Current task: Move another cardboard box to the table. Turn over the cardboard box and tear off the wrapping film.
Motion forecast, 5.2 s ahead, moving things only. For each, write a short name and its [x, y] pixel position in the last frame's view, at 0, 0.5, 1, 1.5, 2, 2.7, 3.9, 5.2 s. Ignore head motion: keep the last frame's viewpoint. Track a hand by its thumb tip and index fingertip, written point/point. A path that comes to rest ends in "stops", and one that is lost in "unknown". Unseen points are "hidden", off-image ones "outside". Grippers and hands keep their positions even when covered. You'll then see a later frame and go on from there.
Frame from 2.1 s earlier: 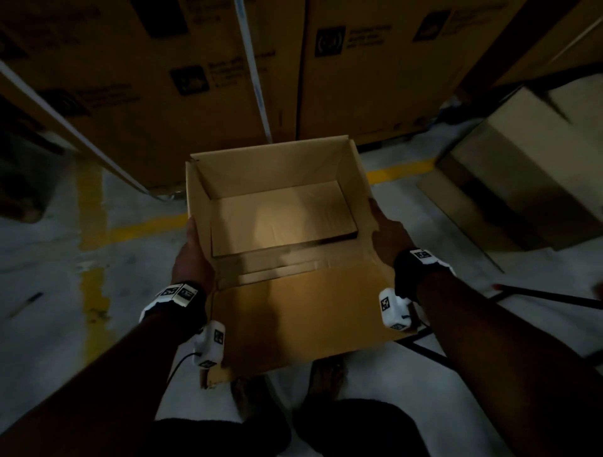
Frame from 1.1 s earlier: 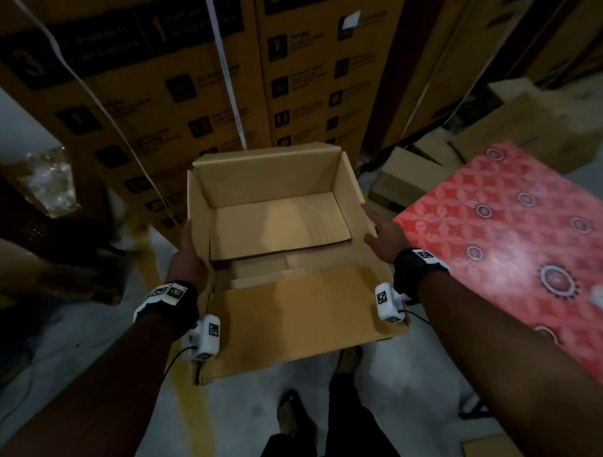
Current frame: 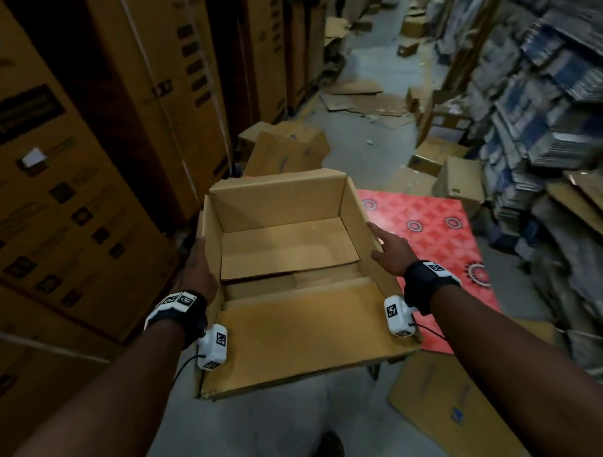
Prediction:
brown cardboard box: [295, 267] [340, 253] [342, 234] [341, 237] [343, 256] [335, 244] [298, 171] [355, 185]
left hand: [207, 276]/[198, 236] [264, 248]/[265, 214] [276, 228]/[275, 199] [274, 246]/[269, 218] [272, 290]/[261, 261] [259, 270]/[262, 266] [286, 176]/[254, 166] [386, 229]/[416, 200]
right hand: [374, 254]/[369, 223] [416, 254]/[415, 225] [414, 240]/[415, 215] [392, 252]/[401, 232] [342, 329]/[339, 304] [328, 296]/[322, 285] [338, 173]/[334, 167] [385, 252]/[365, 250]

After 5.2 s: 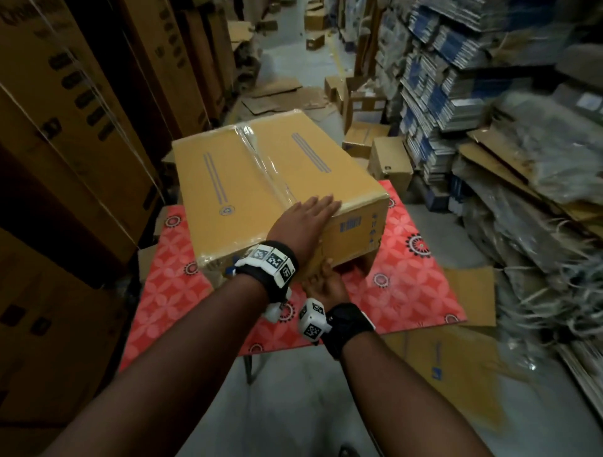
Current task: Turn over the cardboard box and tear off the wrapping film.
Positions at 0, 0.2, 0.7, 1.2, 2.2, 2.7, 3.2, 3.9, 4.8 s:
brown cardboard box: [278, 196] [278, 192] [275, 195] [273, 198] [294, 186] [293, 187] [287, 180] [301, 179] [299, 173]
clear packing tape: [266, 165] [268, 164] [264, 167] [261, 169] [293, 164] [290, 163] [281, 150] [297, 156] [293, 156]
left hand: [318, 233]/[338, 198] [319, 230]/[339, 195] [313, 233]/[332, 196] [303, 237]/[314, 200] [253, 236]/[242, 198] [253, 236]/[244, 208] [233, 222]/[194, 192] [237, 230]/[217, 226] [224, 238]/[222, 231]
right hand: [325, 255]/[308, 256] [342, 249]/[328, 248] [347, 230]/[359, 225] [341, 224]/[349, 195] [350, 214]/[361, 201] [350, 212]/[360, 196] [348, 195]/[366, 163] [362, 214]/[373, 184] [275, 221]/[276, 202]

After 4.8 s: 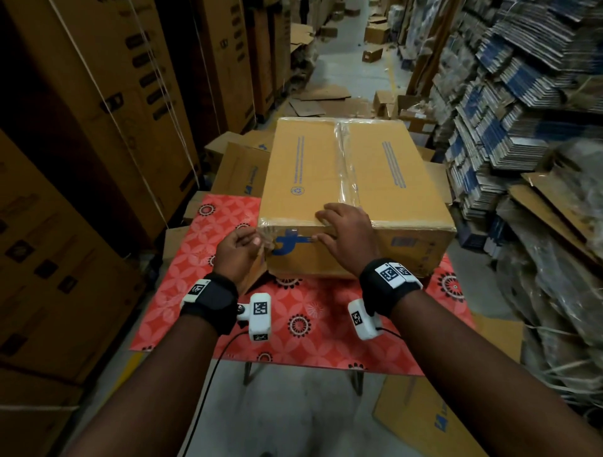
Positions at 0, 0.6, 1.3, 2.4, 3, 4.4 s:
brown cardboard box: [349, 193] [334, 197] [324, 233] [330, 237] stops
clear packing tape: [346, 174] [331, 187] [324, 229] [359, 255] [351, 250] [372, 248]
left hand: [260, 243]/[258, 236] [309, 222]/[309, 207] [282, 289]/[285, 268] [322, 280]/[322, 268] [328, 291]/[350, 280] [332, 285]/[341, 280]
right hand: [314, 237]/[319, 217] [295, 240]/[301, 224] [309, 269]/[313, 272] [392, 276]/[396, 273] [352, 288]/[350, 284] [370, 293]/[380, 281]

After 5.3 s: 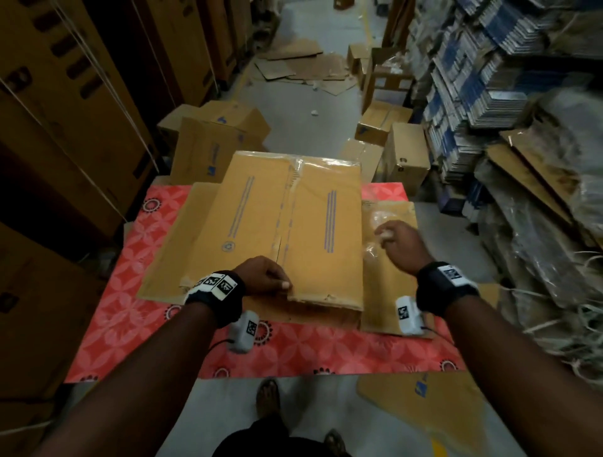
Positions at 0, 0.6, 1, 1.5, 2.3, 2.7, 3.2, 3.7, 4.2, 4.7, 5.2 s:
brown cardboard box: [281, 236] [279, 229] [269, 224] [274, 223] [273, 224] [278, 212] [299, 220] [300, 217] [282, 212] [274, 212] [278, 205]
clear packing tape: [353, 215] [312, 215] [303, 206] [285, 208] [294, 201] [268, 218] [310, 221] [293, 202] [289, 208] [300, 211] [308, 192]
left hand: [289, 287]/[288, 289] [275, 236]/[277, 218] [239, 240]/[226, 210] [238, 255]/[221, 224] [269, 273]/[240, 246] [265, 277]/[262, 250] [230, 234]/[227, 218] [244, 276]/[238, 246] [268, 304]/[272, 277] [211, 262]/[216, 222] [244, 281]/[247, 254]
right hand: [387, 244]/[377, 239] [329, 242]/[335, 226] [316, 230]/[339, 223] [304, 253]/[306, 246] [337, 256]/[328, 225] [279, 299]/[284, 256] [348, 286]/[338, 247] [309, 271]/[320, 232] [315, 278]/[322, 237] [274, 300]/[286, 259] [351, 266]/[343, 238]

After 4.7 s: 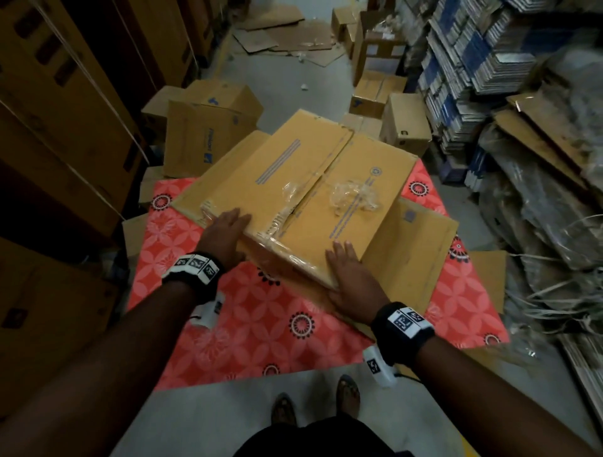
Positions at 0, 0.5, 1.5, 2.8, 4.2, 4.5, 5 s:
clear packing tape: [339, 198] [345, 176] [338, 190] [326, 207] [333, 210] [347, 219] [370, 217]
left hand: [247, 260]/[247, 216] [287, 277]/[287, 248] [249, 265]/[236, 260] [269, 274]/[269, 260] [288, 278]/[285, 237] [290, 254]/[286, 234] [291, 254]/[285, 233]
right hand: [323, 294]/[329, 250] [394, 251]/[382, 222] [321, 254]/[332, 242] [304, 260]/[331, 258] [322, 253]/[329, 250] [347, 248]/[359, 255] [406, 255]/[414, 243]

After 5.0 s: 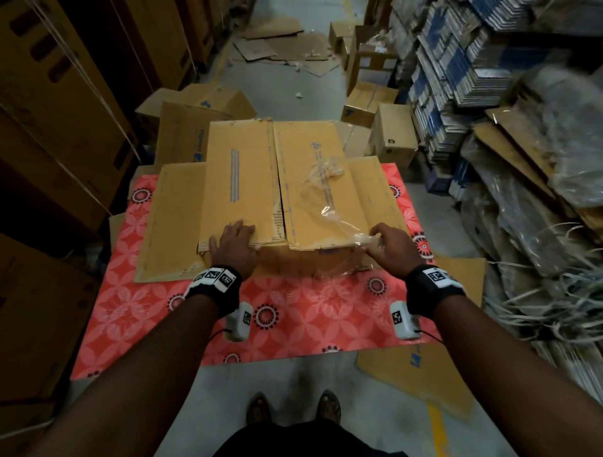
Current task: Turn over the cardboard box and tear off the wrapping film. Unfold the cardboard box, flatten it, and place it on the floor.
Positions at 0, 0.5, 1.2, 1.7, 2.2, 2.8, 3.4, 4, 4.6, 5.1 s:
clear packing tape: [332, 212] [336, 216] [373, 239] [380, 268] [403, 320] [399, 326] [402, 306] [407, 284] stops
left hand: [255, 245]/[251, 225] [304, 244]/[309, 240] [304, 247]/[307, 243] [303, 246]/[306, 242] [305, 247]/[305, 242] [307, 246]/[305, 242] [280, 252]/[287, 236] [233, 251]/[210, 225] [222, 246]/[193, 231] [200, 219]/[187, 212]
right hand: [363, 249]/[372, 238] [362, 250]/[366, 242] [385, 262]/[378, 253] [378, 292]/[372, 293] [386, 331]/[384, 307] [404, 313]/[420, 304] [358, 253]/[370, 235] [311, 250]/[357, 226] [326, 245]/[356, 229] [349, 209]/[355, 205]

